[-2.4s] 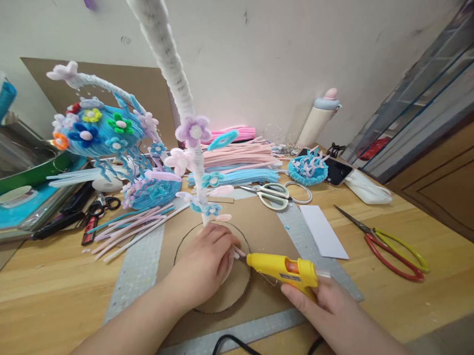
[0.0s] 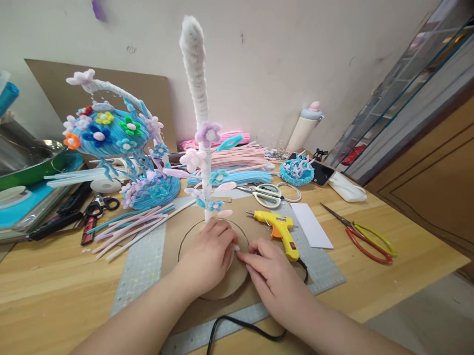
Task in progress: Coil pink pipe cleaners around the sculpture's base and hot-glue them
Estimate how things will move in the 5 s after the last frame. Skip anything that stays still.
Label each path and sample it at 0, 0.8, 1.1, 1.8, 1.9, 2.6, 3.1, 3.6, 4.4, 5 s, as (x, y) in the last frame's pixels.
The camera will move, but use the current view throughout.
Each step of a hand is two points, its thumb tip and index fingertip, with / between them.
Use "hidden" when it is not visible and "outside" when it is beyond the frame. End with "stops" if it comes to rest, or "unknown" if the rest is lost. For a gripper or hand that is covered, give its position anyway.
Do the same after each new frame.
right hand: (250, 264)/(234, 261) (262, 260)/(241, 254) (261, 256)/(239, 255) (239, 248)/(245, 250) (240, 248)/(245, 251) (239, 251)/(242, 252) (236, 249)/(243, 253) (238, 249)/(243, 256) stops

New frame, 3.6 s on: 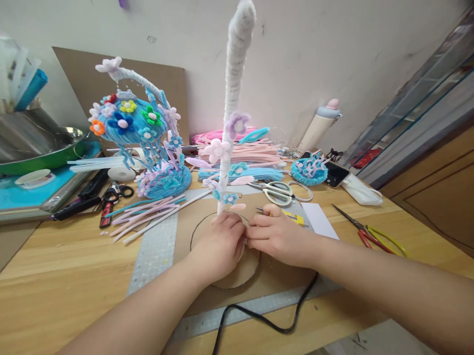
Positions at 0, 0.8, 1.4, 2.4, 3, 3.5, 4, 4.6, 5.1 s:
white flowered stem sculpture on round cardboard base: (224, 176) (224, 175) (224, 175) (223, 174) (223, 174) (223, 174) (222, 175) (200, 184) (194, 190)
left hand: (242, 236)/(246, 239) (242, 236)/(245, 240) (243, 237)/(245, 241) (243, 238)/(245, 243) (243, 238)/(245, 244) (236, 233)/(249, 230) (204, 217)/(216, 210) (194, 233)/(205, 225) (189, 234)/(197, 236)
right hand: (249, 241)/(254, 249) (249, 240)/(252, 247) (250, 241)/(251, 249) (251, 242)/(251, 248) (251, 241)/(252, 248) (252, 243)/(251, 250) (252, 244)/(252, 251) (245, 237)/(246, 244) (242, 235)/(244, 242)

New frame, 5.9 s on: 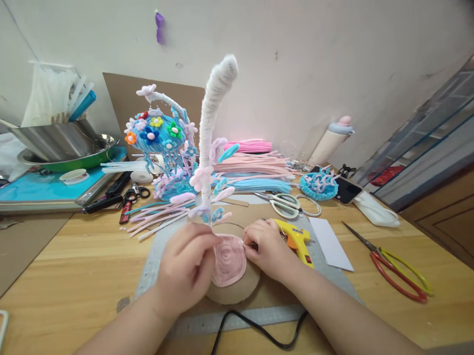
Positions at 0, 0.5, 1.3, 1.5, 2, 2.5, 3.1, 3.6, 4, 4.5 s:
white flowered stem sculpture on round cardboard base: (207, 195) (204, 196) (202, 195) (200, 195) (201, 195) (197, 196) (200, 197) stops
left hand: (207, 246)/(222, 244) (236, 254)/(245, 250) (229, 248)/(244, 241) (226, 246)/(239, 242) (225, 248)/(242, 238) (233, 252)/(247, 243) stops
right hand: (249, 243)/(249, 250) (247, 243)/(248, 248) (281, 226)/(278, 226) (287, 219)/(286, 222) (283, 214)/(288, 237) (250, 241)/(241, 241) (253, 239)/(243, 242) (255, 235)/(258, 242) (258, 231)/(251, 240) (253, 243)/(252, 252)

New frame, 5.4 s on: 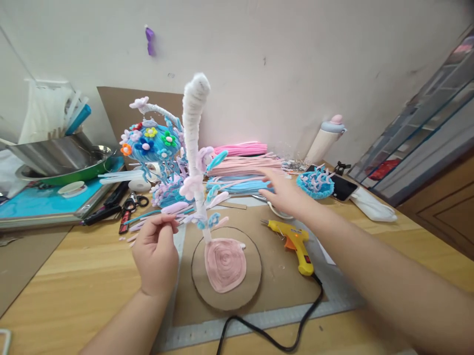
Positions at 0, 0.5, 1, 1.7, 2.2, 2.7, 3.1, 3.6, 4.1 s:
yellow hot glue gun: (295, 238) (295, 238) (295, 238) (295, 236) (309, 221) (289, 232) (281, 240) stops
pale pink pipe cleaner: hidden hidden hidden (198, 304) (238, 271) (235, 265) stops
left hand: (169, 223)/(175, 219) (201, 264)/(222, 264) (212, 261)/(231, 256) (199, 238)/(193, 277) (239, 269)/(248, 277) (233, 268)/(247, 248) (233, 267)/(246, 246) (231, 269)/(246, 247) (230, 270)/(245, 247)
right hand: (261, 189)/(256, 179) (226, 172)/(224, 171) unknown

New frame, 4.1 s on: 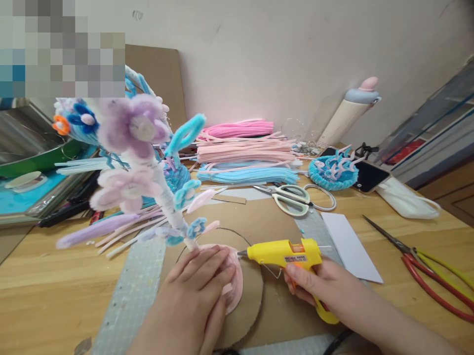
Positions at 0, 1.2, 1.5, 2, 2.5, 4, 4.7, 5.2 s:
yellow hot glue gun: (293, 256) (299, 269) (301, 275) (302, 292) (288, 330) (311, 235) stops
white flowered stem sculpture on round cardboard base: (167, 203) (163, 200) (162, 199) (165, 200) (172, 202) (182, 198) (168, 209) (162, 222)
pale pink pipe cleaner: (227, 288) (226, 289) (227, 288) (227, 288) (226, 290) outside outside (337, 270)
left hand: (220, 295)/(241, 262) (222, 295)/(244, 264) (222, 294)/(243, 263) (223, 295)/(243, 264) (220, 293)/(243, 267) (195, 252)/(182, 228) (222, 290)/(231, 253) (238, 315)/(230, 265)
right hand: (282, 262)/(293, 292) (286, 278)/(289, 293) (290, 285)/(274, 278) (292, 312)/(284, 302) (298, 351)/(298, 346) (284, 288)/(277, 284) (254, 230)/(240, 226) (243, 246)/(228, 240)

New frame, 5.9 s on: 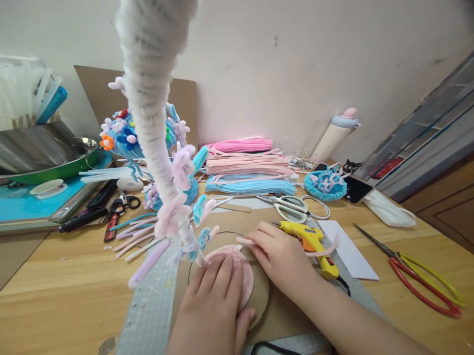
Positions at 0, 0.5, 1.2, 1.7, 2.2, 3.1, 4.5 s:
white flowered stem sculpture on round cardboard base: (184, 227) (183, 228) (184, 228) (184, 229) (183, 229) (176, 218) (173, 219)
pale pink pipe cleaner: (320, 254) (314, 243) (310, 241) (310, 240) (308, 245) (313, 245) (341, 275)
left hand: (248, 305)/(244, 265) (250, 306)/(244, 266) (250, 308)/(243, 262) (255, 311)/(243, 263) (252, 311)/(245, 265) (229, 257)/(239, 249) (229, 258)/(240, 251)
right hand: (252, 241)/(245, 245) (251, 239)/(243, 238) (247, 244)/(241, 248) (246, 247)/(242, 251) (248, 246)/(245, 253) (247, 250)/(247, 255) (255, 256)/(241, 258)

